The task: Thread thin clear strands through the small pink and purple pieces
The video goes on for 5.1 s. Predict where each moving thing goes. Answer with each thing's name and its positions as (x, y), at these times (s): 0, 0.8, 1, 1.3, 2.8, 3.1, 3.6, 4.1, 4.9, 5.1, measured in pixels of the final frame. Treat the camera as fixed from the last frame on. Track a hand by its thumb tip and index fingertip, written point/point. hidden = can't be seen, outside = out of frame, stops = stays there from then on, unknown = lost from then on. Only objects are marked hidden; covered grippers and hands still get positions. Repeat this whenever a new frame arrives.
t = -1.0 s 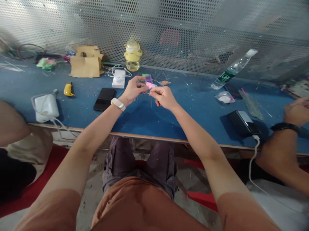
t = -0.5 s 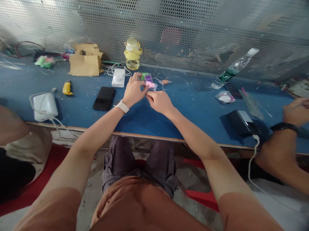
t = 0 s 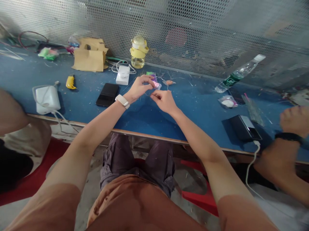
thin clear strand: (149, 93) (146, 93) (147, 90) (147, 92) (156, 99) stops
left hand: (150, 89)/(154, 88) (158, 78)/(154, 80) (158, 85)/(153, 78) (154, 85)/(150, 76) (158, 82)/(159, 82) (158, 81)/(159, 83) (159, 78)/(156, 76) (158, 88)/(161, 82) (160, 86)/(160, 85) (159, 86)/(161, 85)
right hand: (151, 96)/(150, 99) (152, 96)/(150, 98) (154, 94)/(150, 96) (153, 95)/(150, 96) (163, 83)/(157, 81) (162, 85)/(156, 85) (160, 86)/(154, 86) (164, 84)/(157, 85) (162, 83)/(157, 86) (163, 83)/(159, 87)

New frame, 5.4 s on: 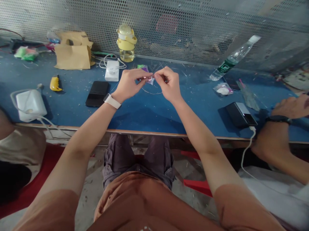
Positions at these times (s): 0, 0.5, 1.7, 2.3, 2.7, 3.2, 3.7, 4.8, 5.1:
left hand: (150, 79)/(153, 79) (151, 80)/(154, 80) (153, 78)/(148, 82) (151, 79)/(153, 81) (151, 80)/(154, 81) (152, 85)/(152, 85) (153, 84)/(149, 91) (152, 74)/(145, 82) (153, 78)/(152, 74)
right hand: (156, 73)/(152, 81) (154, 74)/(151, 79) (150, 78)/(149, 82) (152, 79)/(152, 84) (153, 78)/(152, 83) (153, 79)/(152, 84) (153, 79)/(153, 84) (153, 77)/(152, 82) (154, 75)/(152, 81)

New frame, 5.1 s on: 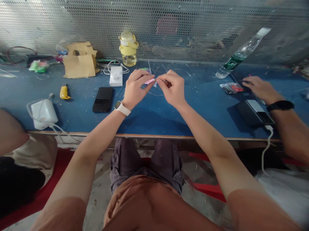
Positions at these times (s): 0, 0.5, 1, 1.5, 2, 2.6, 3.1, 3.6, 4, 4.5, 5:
thin clear strand: (154, 94) (156, 94) (156, 96) (155, 97) (157, 96) (150, 89) (152, 88) (152, 90) stops
left hand: (156, 82)/(155, 78) (155, 81)/(155, 83) (155, 82)/(151, 85) (155, 85)/(154, 84) (156, 90)/(155, 89) (148, 79)/(144, 84) (152, 86)/(145, 89) (150, 87)/(145, 89) (145, 90)/(144, 89) (145, 87)/(147, 84) (145, 85)/(146, 85)
right hand: (156, 79)/(155, 84) (157, 79)/(155, 85) (155, 77)/(156, 83) (154, 78)/(159, 81) (156, 80)/(159, 82) (153, 89)/(158, 91) (152, 82)/(158, 84) (152, 88)/(158, 89) (152, 90)/(158, 89) (151, 89)/(157, 91) (151, 91)/(156, 91)

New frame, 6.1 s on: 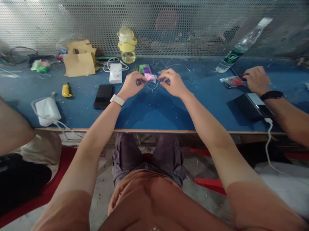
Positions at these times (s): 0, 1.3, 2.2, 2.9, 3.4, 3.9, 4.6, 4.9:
thin clear strand: (152, 88) (152, 90) (153, 91) (151, 74) (152, 73) (156, 70) (154, 82) (156, 81)
left hand: (143, 84)/(147, 82) (145, 87)/(148, 86) (146, 85)/(148, 85) (141, 75)/(143, 72) (127, 73)/(129, 67) (127, 78)/(129, 70) (128, 83)/(129, 78) (130, 82)/(129, 79)
right hand: (156, 82)/(157, 82) (155, 82)/(155, 84) (158, 81)/(155, 76) (161, 74)/(157, 75) (162, 72)/(160, 74) (159, 80)/(158, 82) (157, 88)/(158, 88) (158, 85)/(158, 84)

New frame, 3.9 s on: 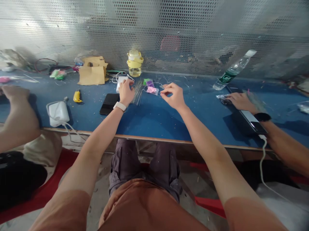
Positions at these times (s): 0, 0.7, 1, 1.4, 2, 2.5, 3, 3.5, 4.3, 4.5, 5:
thin clear strand: (158, 85) (156, 95) (158, 93) (159, 93) (159, 93) (159, 93) (160, 94) (157, 93) (158, 89) (159, 92) (158, 96)
left hand: (132, 89)/(135, 83) (133, 93)/(134, 89) (135, 93)/(134, 90) (138, 96)/(136, 95) (137, 96)/(137, 95) (134, 95)/(135, 95) (133, 95)/(133, 95) (133, 93)/(132, 93) (147, 91)/(148, 93) (151, 97)/(151, 98) (150, 100)/(151, 101)
right hand: (160, 93)/(160, 94) (158, 100)/(160, 100) (159, 97)/(160, 96) (160, 96)/(160, 92) (160, 93)/(161, 92) (162, 94)/(161, 93) (162, 93)/(163, 95) (159, 95)/(159, 95) (164, 88)/(162, 79) (163, 89)/(161, 86) (160, 94)/(161, 90)

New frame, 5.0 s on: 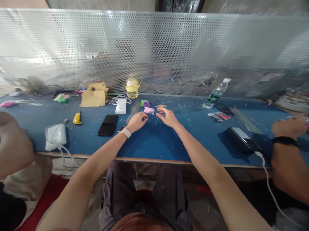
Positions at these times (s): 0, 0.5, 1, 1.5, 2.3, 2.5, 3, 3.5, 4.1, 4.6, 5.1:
thin clear strand: (154, 116) (153, 116) (153, 106) (151, 108) (154, 107) (154, 107) (154, 109) (155, 110) (154, 108) stops
left hand: (146, 119)/(148, 120) (144, 113)/(143, 114) (149, 111)/(148, 113) (148, 111)/(148, 111) (149, 113)/(148, 115) (150, 114)/(148, 115) (153, 115)/(150, 116) (156, 121)/(151, 119) (153, 120)/(151, 117) stops
right hand: (156, 114)/(156, 110) (159, 110)/(159, 109) (156, 111)/(157, 110) (153, 114)/(154, 113) (159, 110)/(158, 107) (159, 109)/(156, 107) (156, 109)/(156, 107) (157, 108)/(158, 109) (156, 108)/(158, 108) (158, 107)/(159, 107) (156, 111)/(158, 103)

